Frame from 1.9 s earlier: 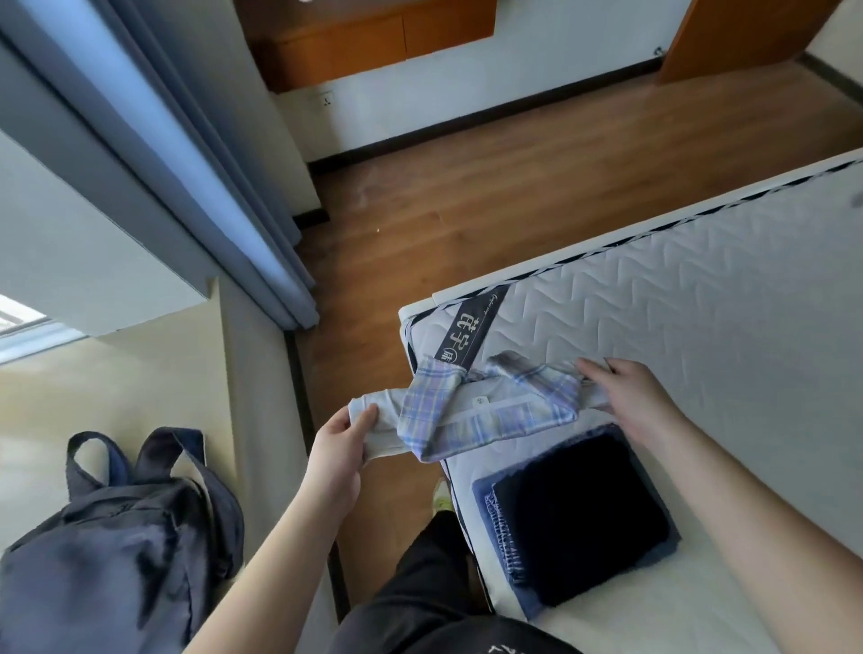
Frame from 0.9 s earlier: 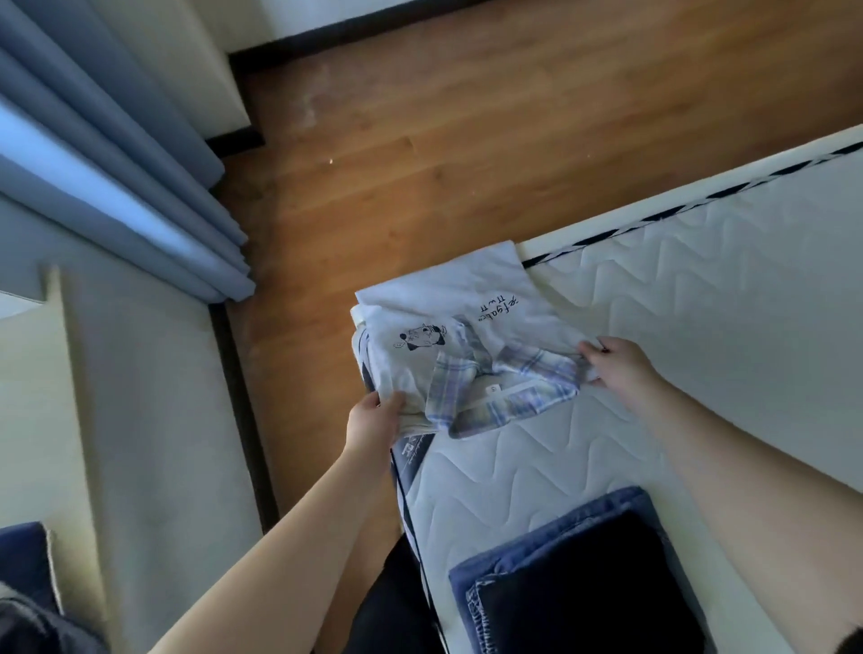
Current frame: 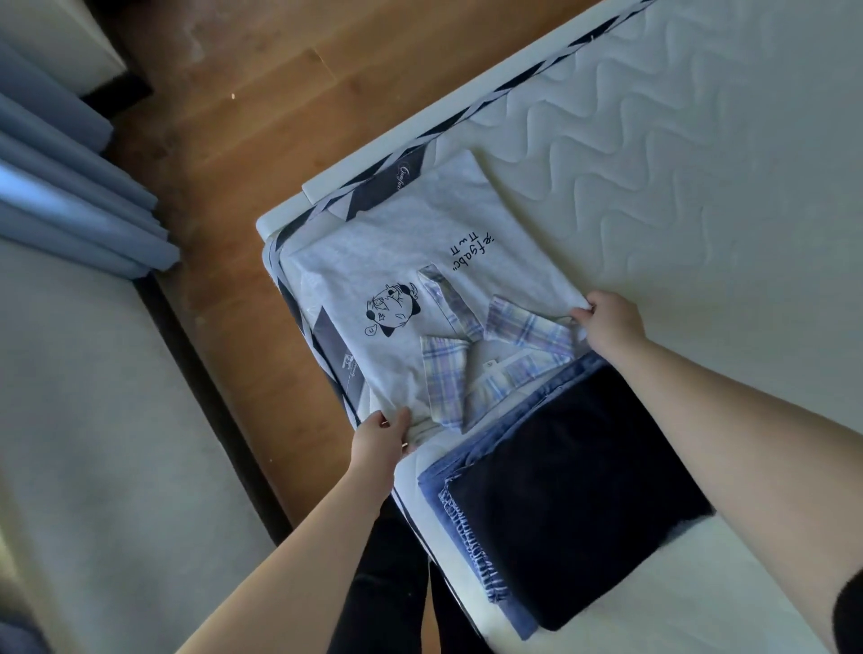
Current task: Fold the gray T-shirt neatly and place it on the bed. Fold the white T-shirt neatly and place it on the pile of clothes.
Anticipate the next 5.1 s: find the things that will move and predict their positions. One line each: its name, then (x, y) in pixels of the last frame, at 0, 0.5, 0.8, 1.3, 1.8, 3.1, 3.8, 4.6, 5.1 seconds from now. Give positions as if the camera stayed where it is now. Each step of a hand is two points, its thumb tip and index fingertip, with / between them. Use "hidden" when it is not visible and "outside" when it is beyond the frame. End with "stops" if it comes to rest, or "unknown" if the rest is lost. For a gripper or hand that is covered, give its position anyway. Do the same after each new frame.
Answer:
gray T-shirt with plaid collar: (438, 297) (452, 283) stops
left hand: (407, 410)/(409, 423) (363, 365)/(349, 357) (394, 308)/(375, 268) (380, 281)/(356, 249) (360, 264)/(333, 231) (405, 648)/(402, 526) unknown
right hand: (575, 310)/(587, 321) (523, 272)/(534, 242) (433, 265)/(435, 229) (426, 212)/(440, 184) (449, 203)/(460, 167) outside/(554, 582) unknown

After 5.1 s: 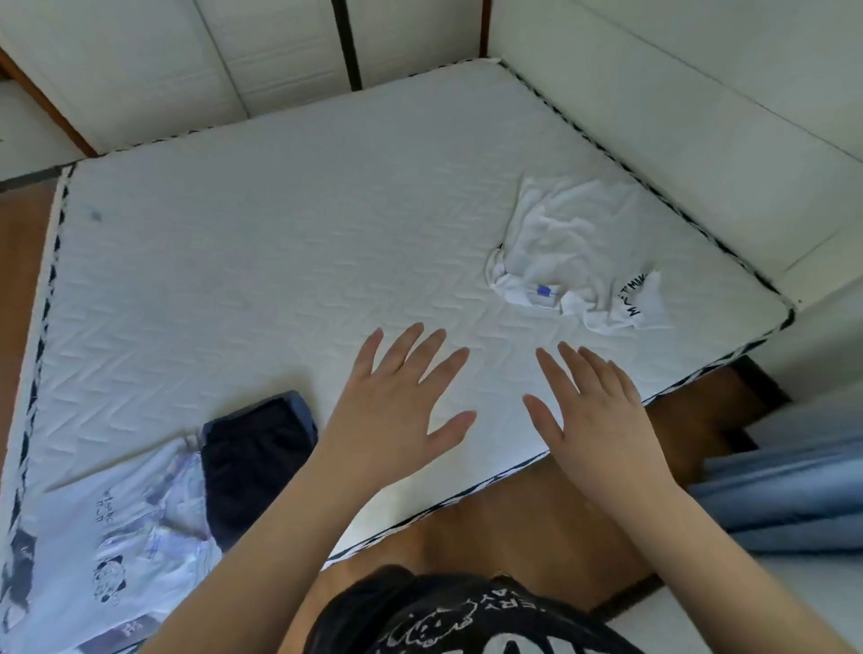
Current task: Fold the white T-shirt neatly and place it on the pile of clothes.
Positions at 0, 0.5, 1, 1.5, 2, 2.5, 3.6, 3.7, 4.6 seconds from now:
white T-shirt with black lettering: (573, 249) (573, 249) (573, 249) (573, 249) (573, 249) (569, 251) (589, 224) (588, 228) (511, 241)
left hand: (467, 409)/(455, 354) (549, 317)/(538, 287) (585, 258)/(575, 240) (600, 217)/(585, 206) (552, 269)/(548, 256) (521, 292)/(523, 286) (537, 230)/(538, 217) (534, 213)/(533, 193) (556, 54)/(560, 29)
right hand: (533, 396)/(550, 361) (623, 332)/(638, 314) (660, 264)/(669, 257) (655, 230)/(651, 217) (587, 262)/(579, 249) (575, 298)/(566, 293) (632, 217)/(627, 221) (641, 200)/(635, 201) (591, 28)/(576, 18)

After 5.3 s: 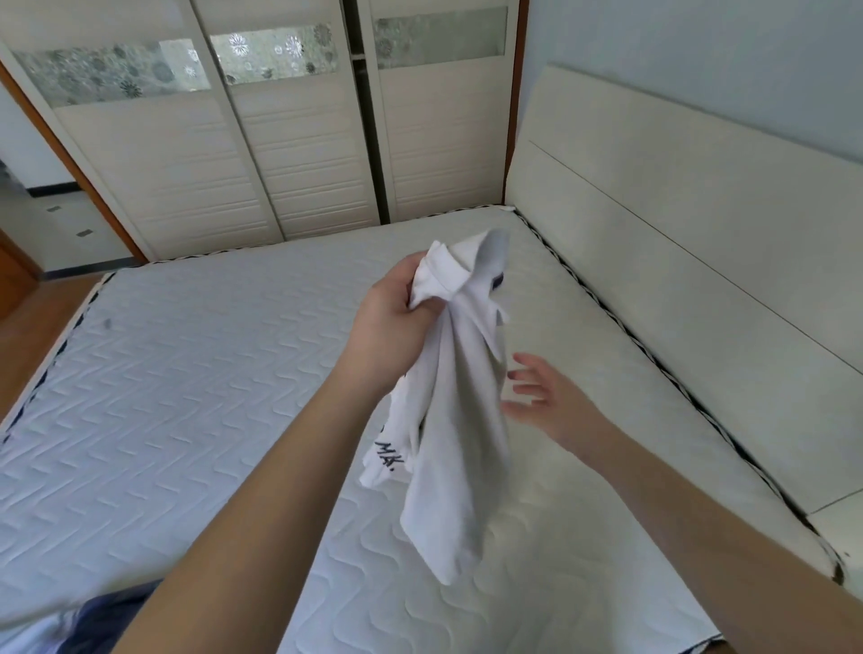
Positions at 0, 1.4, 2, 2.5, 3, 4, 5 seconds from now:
white T-shirt with black lettering: (452, 398) (487, 362) (476, 358) (473, 378) (476, 382) (489, 392) (514, 410)
left hand: (436, 295)/(444, 256) (498, 401)/(465, 385) (442, 299)/(448, 312) (443, 302)/(452, 305) (446, 321)/(454, 319) (509, 318)/(481, 343) (481, 353)/(491, 365)
right hand: (501, 411)/(509, 362) (506, 279)/(504, 281) (520, 296)/(494, 309) (541, 314)/(495, 336) (514, 339)/(526, 327) (489, 337)/(484, 330) (548, 383)/(541, 374)

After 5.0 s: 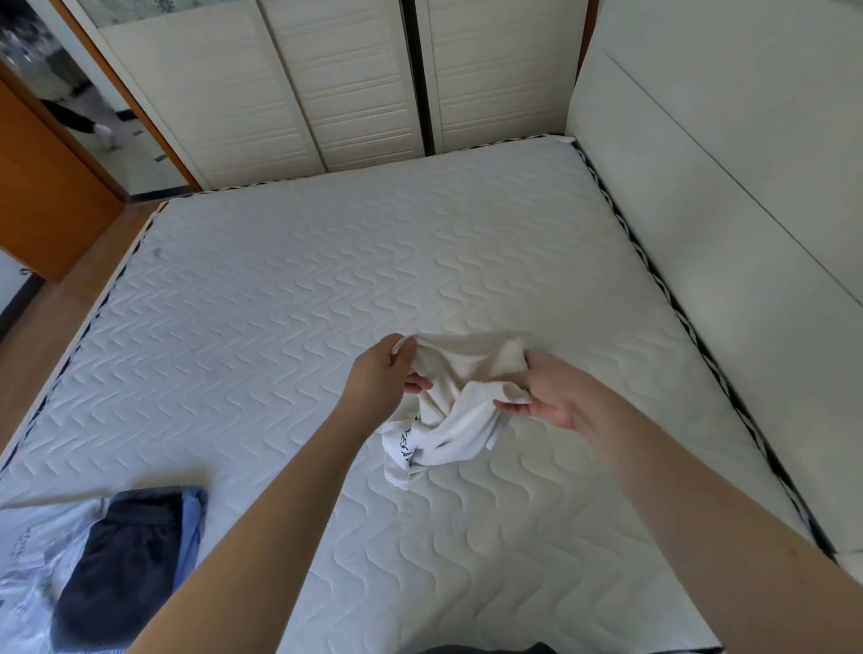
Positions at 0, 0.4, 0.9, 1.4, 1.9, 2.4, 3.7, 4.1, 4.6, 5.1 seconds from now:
white T-shirt with black lettering: (456, 402) (466, 388) (438, 376) (416, 491) (424, 544) (419, 552) (427, 532) (435, 515) (434, 503) (429, 291)
left hand: (406, 342)/(420, 355) (345, 322)/(362, 330) (205, 289)/(225, 297) (224, 480)/(239, 468) (255, 617)/(259, 591) (238, 608)/(250, 596) (197, 574)/(220, 560) (251, 514)/(253, 524) (303, 456)/(299, 467) (234, 173)/(241, 171)
right hand: (483, 383)/(484, 370) (585, 393)/(582, 387) (647, 344)/(649, 329) (604, 524)/(591, 507) outside/(571, 644) outside/(555, 645) (640, 646)/(620, 635) (624, 579)/(626, 592) (572, 457)/(575, 464) (588, 117)/(587, 132)

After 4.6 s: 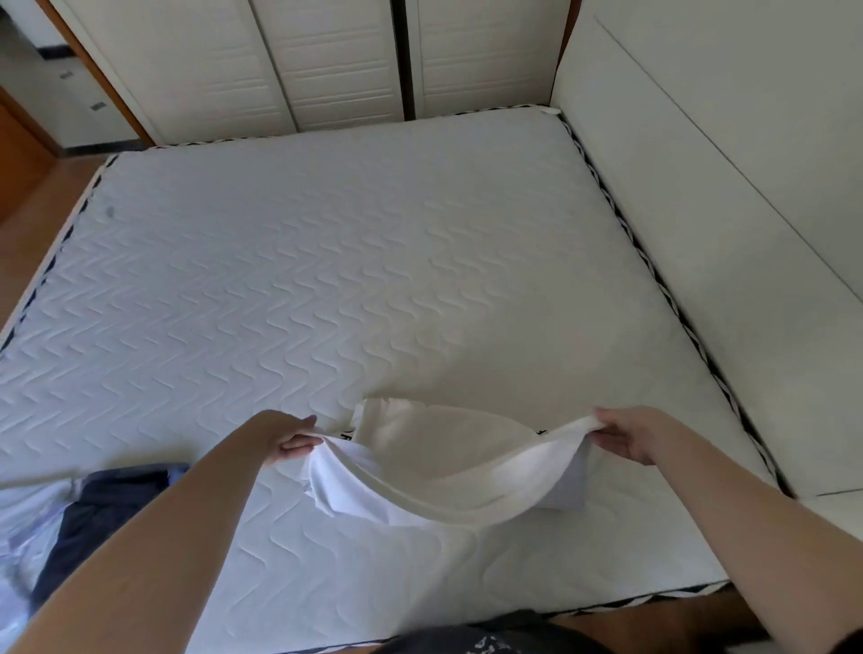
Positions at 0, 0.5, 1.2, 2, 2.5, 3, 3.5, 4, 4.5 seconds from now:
white T-shirt with black lettering: (445, 465) (439, 254) (435, 196) (447, 375) (451, 410) (454, 434) (458, 435) (458, 435) (450, 423)
left hand: (315, 423)/(311, 434) (237, 110)/(246, 109) (267, 187)/(274, 191) (317, 487)/(321, 493) (319, 553)/(323, 557) (329, 594)/(316, 601) (326, 509)/(322, 513) (317, 372)/(308, 355) (319, 355)/(310, 353)
right hand: (590, 415)/(593, 421) (624, 73)/(617, 90) (605, 155)/(602, 159) (594, 464)/(595, 466) (601, 524)/(602, 529) (605, 557)/(625, 555) (511, 449)/(516, 440) (417, 376)/(416, 365) (344, 351)/(336, 333)

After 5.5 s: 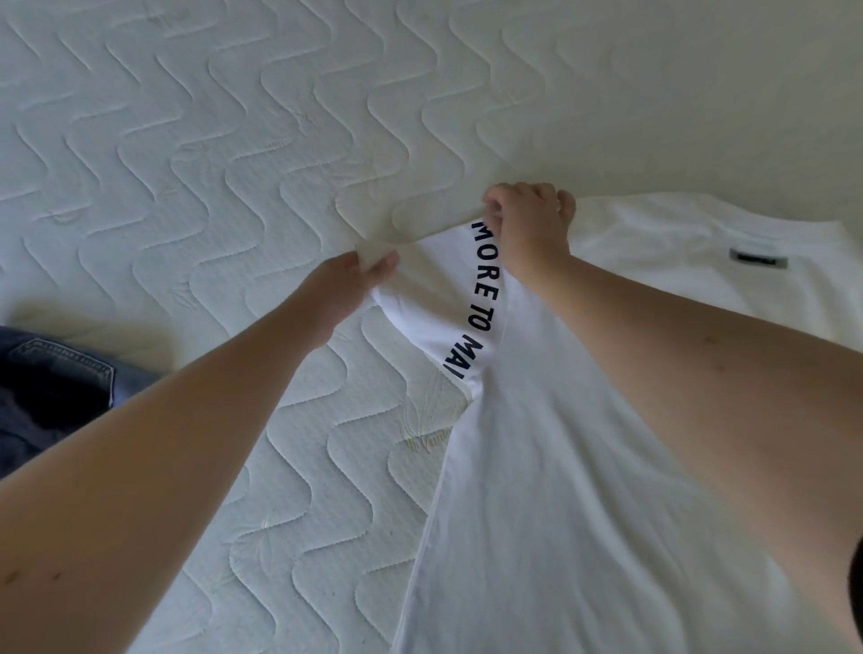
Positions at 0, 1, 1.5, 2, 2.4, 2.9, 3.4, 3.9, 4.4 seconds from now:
white T-shirt with black lettering: (654, 465) (642, 477) (637, 464) (638, 481) (638, 481) (638, 481) (653, 455) stops
left hand: (402, 262)/(397, 266) (416, 380)/(403, 366) (403, 393)/(398, 402) (437, 373)/(436, 375) (654, 362)/(661, 332) outside outside outside outside
right hand: (497, 213)/(489, 200) (411, 250)/(414, 237) (376, 253)/(361, 249) (524, 244)/(506, 219) (839, 339)/(844, 303) outside outside outside outside

